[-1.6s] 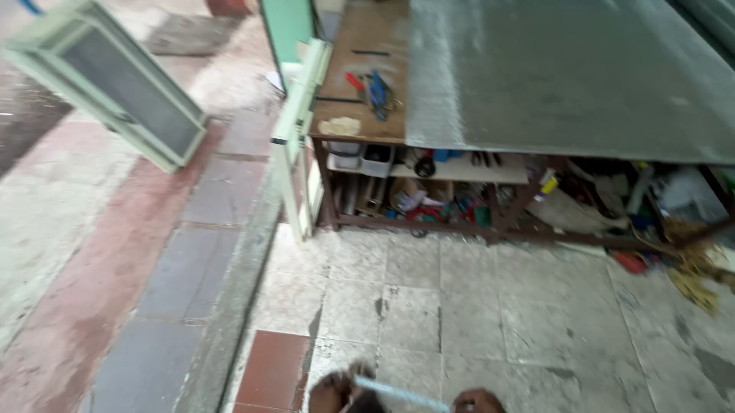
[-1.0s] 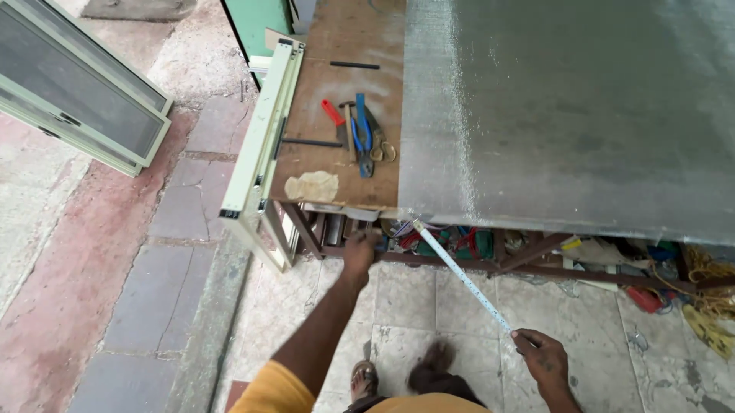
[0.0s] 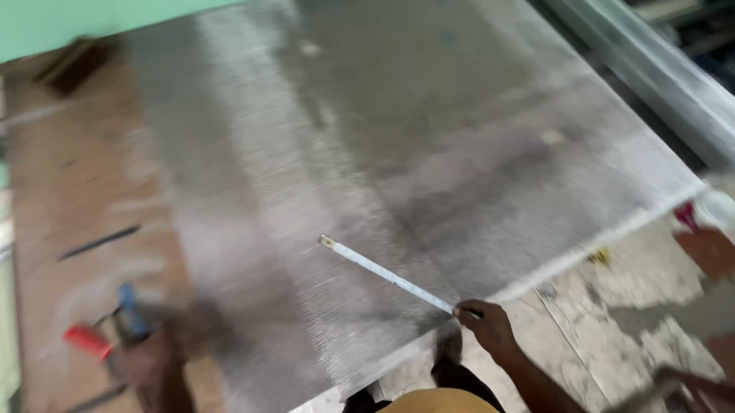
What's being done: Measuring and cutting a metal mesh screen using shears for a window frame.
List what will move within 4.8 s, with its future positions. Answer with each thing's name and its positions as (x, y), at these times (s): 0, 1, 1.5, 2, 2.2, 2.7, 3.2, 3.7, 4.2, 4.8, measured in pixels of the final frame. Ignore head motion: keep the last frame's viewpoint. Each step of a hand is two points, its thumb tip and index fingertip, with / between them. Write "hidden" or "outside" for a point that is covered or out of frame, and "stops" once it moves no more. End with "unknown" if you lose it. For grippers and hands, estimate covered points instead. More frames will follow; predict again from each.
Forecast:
blue tape measure: (396, 280) (497, 235) (329, 358) (293, 393) (308, 383) (376, 354) (382, 352) (382, 354) (380, 356) (376, 358)
left hand: (176, 306)/(155, 308) (472, 250)/(463, 240) outside outside outside outside outside outside outside outside
right hand: (460, 313)/(459, 314) (555, 275)/(554, 273) (394, 328)/(395, 318) (358, 351)/(363, 342) (375, 338)/(379, 328) (507, 258)/(510, 250) (512, 258)/(511, 252) (511, 262)/(515, 254) stops

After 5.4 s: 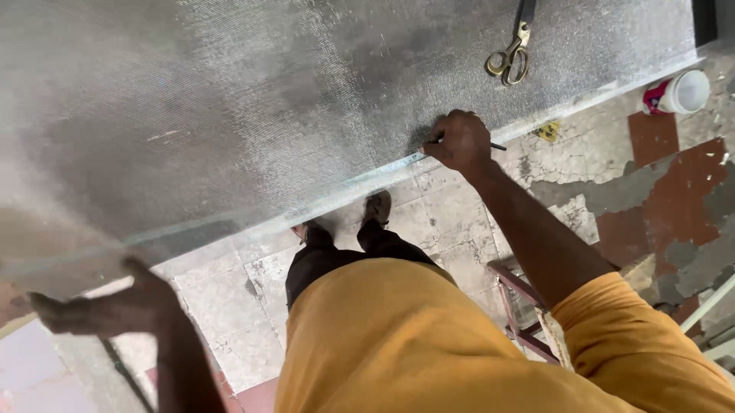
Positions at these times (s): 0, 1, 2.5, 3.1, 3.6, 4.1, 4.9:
blue tape measure: (345, 188) (272, 195) (480, 151) (607, 67) stops
brass-handled shears: (520, 39) (520, 39) (520, 39) (518, 26) hidden hidden (460, 270)
left hand: (95, 263)/(38, 295) (412, 145)/(403, 153) (404, 148)/(397, 151) (402, 142)/(394, 147) (361, 166)/(355, 172) (247, 230)/(241, 240) (411, 179)/(400, 183)
right hand: (423, 151)/(436, 139) (424, 143)/(433, 134) (477, 129)/(471, 131) (526, 51)/(536, 41) unknown

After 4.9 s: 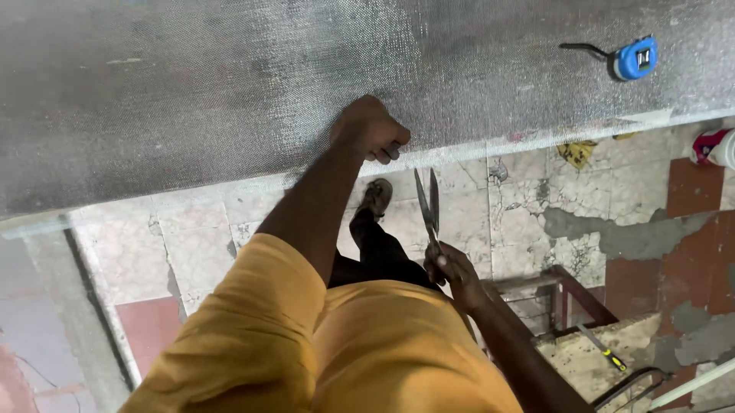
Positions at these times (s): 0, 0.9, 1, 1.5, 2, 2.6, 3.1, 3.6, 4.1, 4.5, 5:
brass-handled shears: (433, 233) (426, 219) (426, 214) (423, 204) (417, 196) (417, 192) (408, 188) (402, 186) (396, 183) (391, 181) (388, 187)
metal mesh sheet: (367, 80) (362, 91) (363, 92) (359, 96) (352, 97) (350, 96) (325, 73) (254, 27) outside (321, 54) (333, 94)
left hand: (406, 142)/(395, 146) (408, 147)/(399, 150) (409, 147)/(400, 150) (412, 147)/(402, 150) (409, 147)/(401, 150) (414, 148)/(405, 149) (406, 169)/(390, 174) unknown
right hand: (436, 258)/(428, 265) (429, 244)/(420, 250) (429, 240)/(420, 247) (425, 229)/(419, 237) (424, 222)/(419, 233) (418, 225)/(417, 238) (420, 230)/(426, 241) unknown

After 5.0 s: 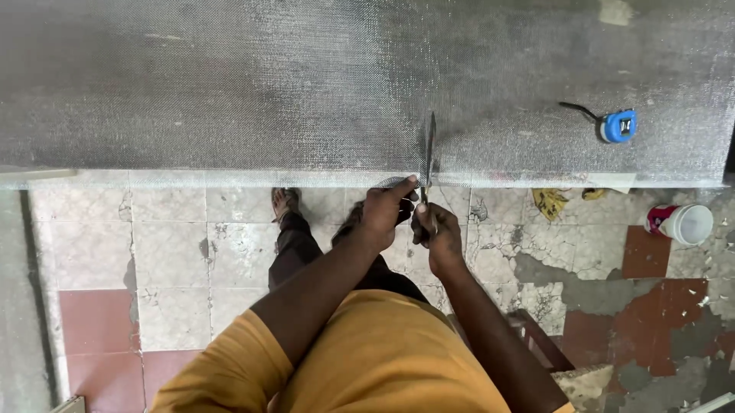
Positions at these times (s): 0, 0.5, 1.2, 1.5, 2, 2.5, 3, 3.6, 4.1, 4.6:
brass-handled shears: (426, 181) (425, 184) (427, 145) (427, 141) (424, 135) (430, 115) (434, 95) (430, 89) (430, 55) (431, 50)
metal mesh sheet: (373, 86) (364, 85) (359, 73) (353, 69) (348, 58) (358, 57) (352, 46) (348, 38) (356, 28) (363, 19)
left hand: (414, 180)/(411, 197) (413, 179)/(410, 195) (411, 182)/(405, 198) (411, 184)/(406, 198) (409, 190)/(404, 202) (409, 193)/(404, 207) (411, 194)/(400, 208) stops
right hand: (422, 203)/(419, 224) (419, 206)/(417, 225) (423, 164)/(421, 184) (422, 163)/(420, 181) (420, 160)/(421, 176) (423, 139)/(421, 161) (434, 122)/(429, 128) (421, 109)/(428, 137) (428, 74)/(424, 99) (427, 70)/(427, 89)

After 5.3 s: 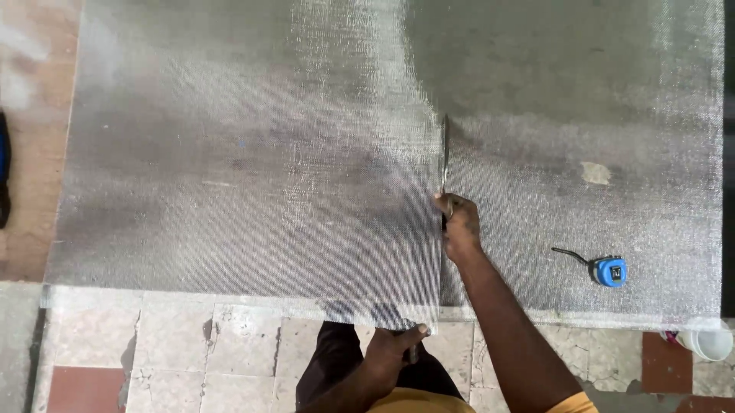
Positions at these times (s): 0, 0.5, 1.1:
brass-handled shears: (443, 179) (444, 135) (441, 116)
metal mesh sheet: (393, 156) (395, 137) (402, 125)
left hand: (427, 329)/(414, 328) (421, 323)/(412, 314) (417, 318)/(405, 304)
right hand: (438, 192)/(436, 205) (438, 150)/(431, 163) (437, 130)/(430, 137)

